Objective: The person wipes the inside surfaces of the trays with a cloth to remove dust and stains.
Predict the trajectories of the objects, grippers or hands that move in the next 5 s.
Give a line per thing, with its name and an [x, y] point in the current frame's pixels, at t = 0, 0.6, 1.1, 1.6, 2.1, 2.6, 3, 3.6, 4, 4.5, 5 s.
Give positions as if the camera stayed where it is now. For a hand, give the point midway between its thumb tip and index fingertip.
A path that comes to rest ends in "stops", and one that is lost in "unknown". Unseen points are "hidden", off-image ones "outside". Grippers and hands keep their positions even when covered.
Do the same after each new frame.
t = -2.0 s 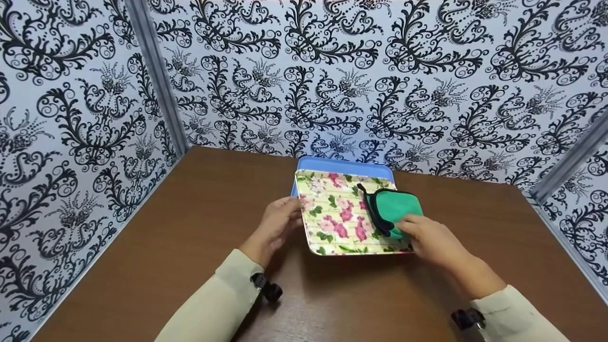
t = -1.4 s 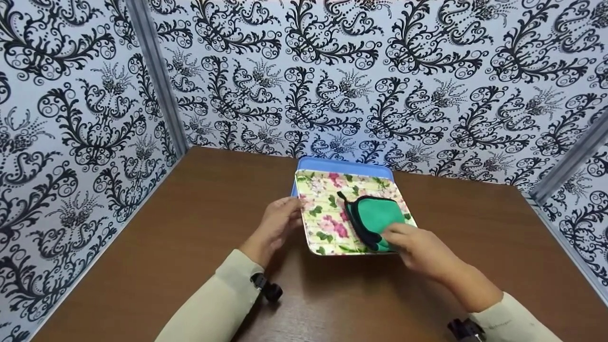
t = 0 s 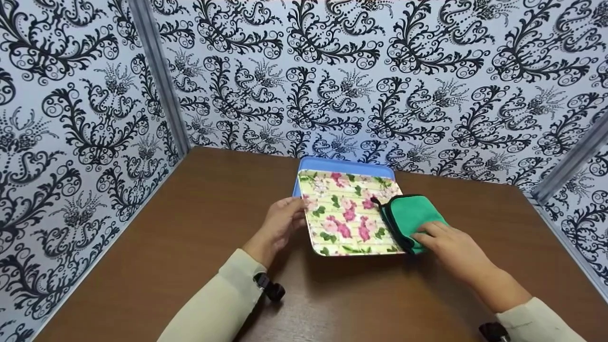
green cloth with black trim: [411, 220] [399, 211] [388, 202] [370, 195] [351, 186] [339, 183] [334, 178] [332, 180] [335, 192] [340, 206] [344, 215]
right hand: [424, 244] [401, 232] [387, 222] [369, 212] [350, 208] [335, 206] [328, 201] [329, 209] [334, 219] [342, 235] [350, 243]

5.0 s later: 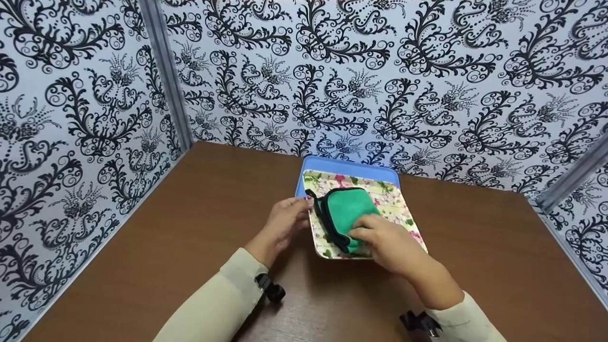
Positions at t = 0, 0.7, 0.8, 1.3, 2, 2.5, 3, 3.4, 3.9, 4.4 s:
floral patterned tray: [361, 216] [351, 203] [347, 201] [312, 189] [259, 174] [244, 177] [246, 181] [248, 179] [252, 179] [253, 180]
green cloth with black trim: [348, 217] [362, 210] [366, 207] [401, 197] [424, 201] [429, 201] [433, 201] [433, 202] [436, 204] [437, 206]
left hand: [314, 206] [304, 197] [301, 196] [269, 195] [230, 198] [226, 202] [228, 205] [231, 204] [235, 211] [242, 212]
right hand: [353, 246] [378, 231] [382, 226] [429, 196] [452, 192] [460, 190] [463, 192] [464, 192] [466, 193] [468, 195]

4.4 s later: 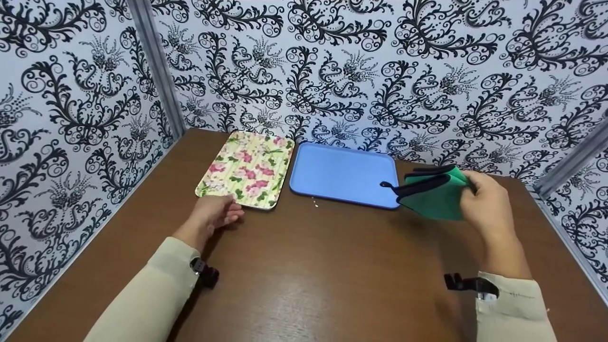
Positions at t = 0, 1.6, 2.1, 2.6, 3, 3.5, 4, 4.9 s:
blue plastic tray: [344, 175] [344, 175] [344, 175] [345, 172] [345, 172] [343, 172] [338, 181] [344, 203]
green cloth with black trim: [433, 193] [433, 193] [433, 193] [436, 193] [439, 192] [443, 191] [446, 189] [411, 189]
left hand: [236, 201] [317, 185] [317, 187] [317, 189] [315, 191] [306, 183] [297, 177] [297, 187]
right hand: [465, 182] [464, 183] [466, 183] [469, 182] [472, 182] [477, 180] [479, 179] [433, 182]

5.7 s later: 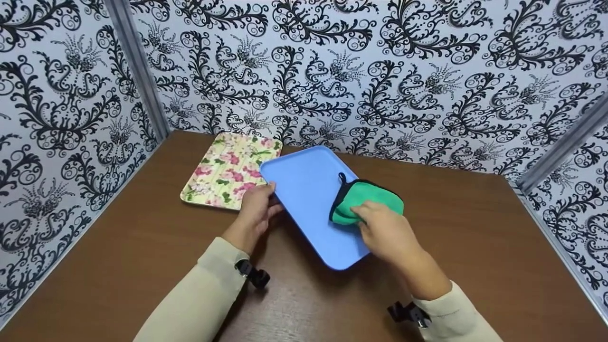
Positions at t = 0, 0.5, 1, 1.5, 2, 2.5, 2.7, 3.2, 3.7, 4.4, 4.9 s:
green cloth with black trim: [366, 203] [351, 207] [336, 209] [330, 215] [336, 219] [349, 207] [355, 204] [367, 196] [376, 195] [369, 196] [353, 196]
right hand: [357, 218] [341, 228] [328, 233] [336, 245] [349, 247] [360, 233] [364, 230] [374, 222] [378, 216] [360, 216] [344, 218]

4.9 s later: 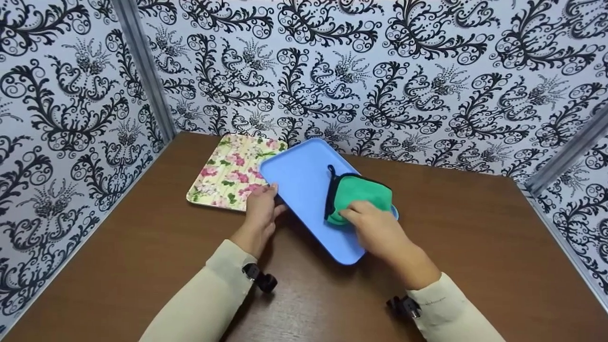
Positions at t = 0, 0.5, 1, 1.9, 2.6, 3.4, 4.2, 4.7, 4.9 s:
green cloth with black trim: [358, 198] [335, 198] [334, 199] [346, 184] [341, 185] [319, 188] [317, 187] [330, 182] [333, 179]
right hand: [349, 220] [334, 225] [339, 227] [357, 204] [348, 207] [322, 211] [323, 211] [338, 204] [340, 201]

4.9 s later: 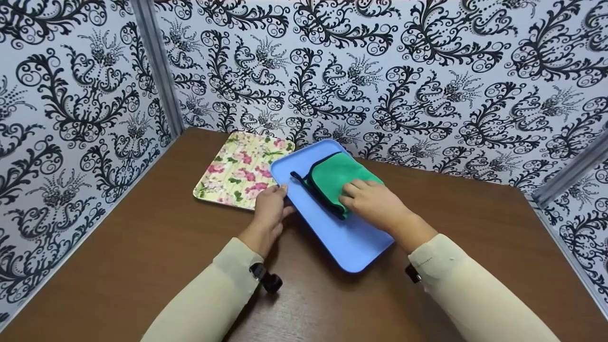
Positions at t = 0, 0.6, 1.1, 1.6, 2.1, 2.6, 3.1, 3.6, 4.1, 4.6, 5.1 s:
green cloth with black trim: [341, 181] [349, 174] [351, 173] [331, 173] [317, 175] [311, 175] [324, 169] [338, 165] [349, 162] [351, 163] [341, 163]
right hand: [347, 204] [355, 198] [352, 196] [336, 197] [320, 198] [314, 196] [329, 191] [341, 187] [347, 183] [354, 182] [343, 185]

